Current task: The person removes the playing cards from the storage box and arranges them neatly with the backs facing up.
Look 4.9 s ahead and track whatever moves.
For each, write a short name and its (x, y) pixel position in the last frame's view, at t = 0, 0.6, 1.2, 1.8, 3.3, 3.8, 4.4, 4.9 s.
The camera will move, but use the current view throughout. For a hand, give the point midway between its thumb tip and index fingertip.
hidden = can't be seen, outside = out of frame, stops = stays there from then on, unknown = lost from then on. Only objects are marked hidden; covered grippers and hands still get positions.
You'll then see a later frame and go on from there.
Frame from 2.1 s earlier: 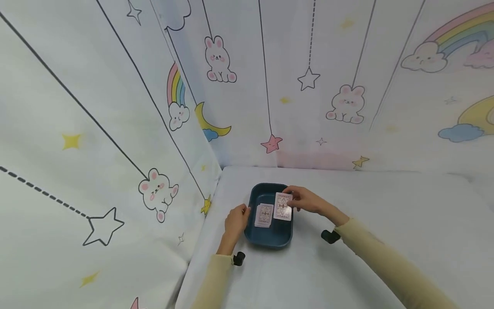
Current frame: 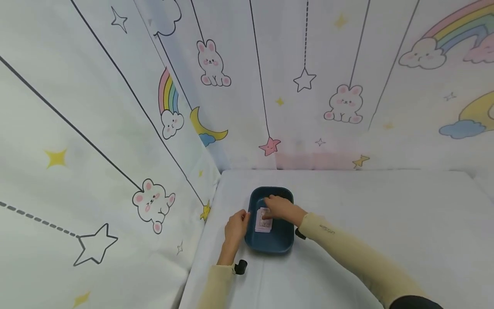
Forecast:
red-backed playing card: (264, 220) (264, 218) (314, 207) (338, 226) (337, 228) (336, 228) stops
right hand: (266, 210) (267, 211) (316, 202) (338, 220) (340, 222) (340, 222) (286, 197) (262, 212)

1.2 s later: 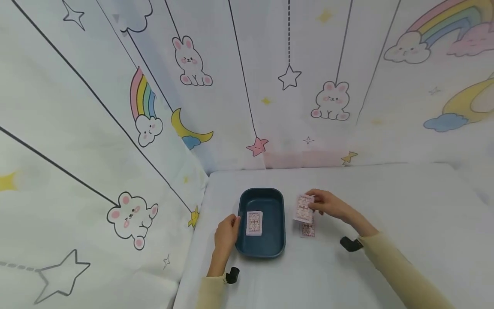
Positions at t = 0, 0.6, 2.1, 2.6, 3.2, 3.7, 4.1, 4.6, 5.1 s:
red-backed playing card: (304, 209) (328, 225) stops
right hand: (306, 202) (329, 220) (331, 222) (331, 222) (275, 199) (252, 215) (252, 219) (250, 209) (253, 209)

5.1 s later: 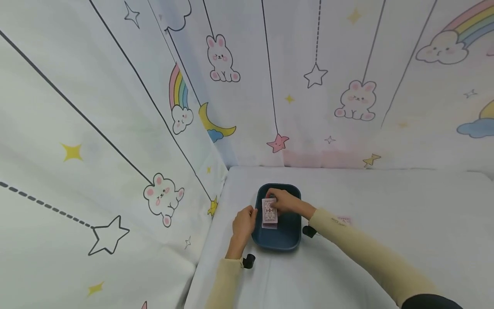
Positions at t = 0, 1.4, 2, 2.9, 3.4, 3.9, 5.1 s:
red-backed playing card: (269, 210) (320, 214) (342, 222) (368, 230) stops
right hand: (270, 203) (321, 205) (344, 212) (368, 220) (369, 223) (370, 222) (292, 193)

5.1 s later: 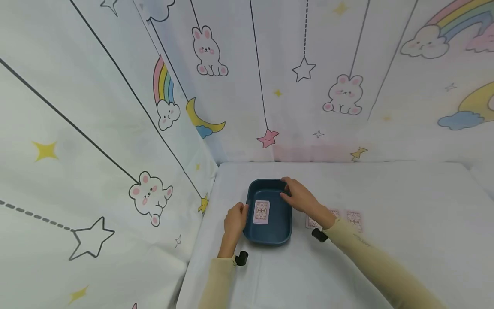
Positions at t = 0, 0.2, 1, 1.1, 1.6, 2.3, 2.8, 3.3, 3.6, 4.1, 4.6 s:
red-backed playing card: (262, 212) (262, 212) (260, 211) (260, 211) (258, 212) (268, 206) (293, 203) (316, 206) (333, 210) (361, 215) (378, 224)
right hand: (283, 188) (269, 189) (261, 208) (261, 207) (260, 203) (275, 197) (300, 195) (324, 198) (340, 201) (368, 207) (383, 216)

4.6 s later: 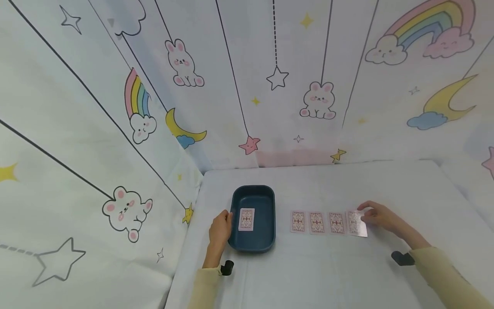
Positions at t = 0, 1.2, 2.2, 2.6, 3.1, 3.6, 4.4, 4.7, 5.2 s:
red-backed playing card: (246, 219) (246, 219) (246, 219) (246, 219) (246, 219) (247, 217) (246, 216) (247, 217) (261, 212)
right hand: (362, 215) (360, 218) (285, 195) (252, 200) (247, 214) (244, 214) (245, 205) (250, 208) (263, 204)

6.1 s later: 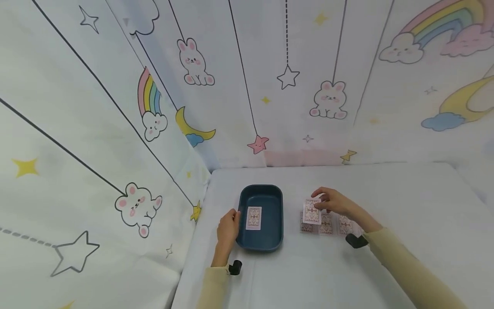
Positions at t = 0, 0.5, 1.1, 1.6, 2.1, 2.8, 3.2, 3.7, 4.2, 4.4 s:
red-backed playing card: (312, 211) (344, 221) (376, 225) (392, 229) (388, 227) stops
right hand: (315, 202) (345, 211) (379, 216) (394, 219) (392, 219) (393, 224) (376, 209) (309, 195) (257, 201) (252, 207)

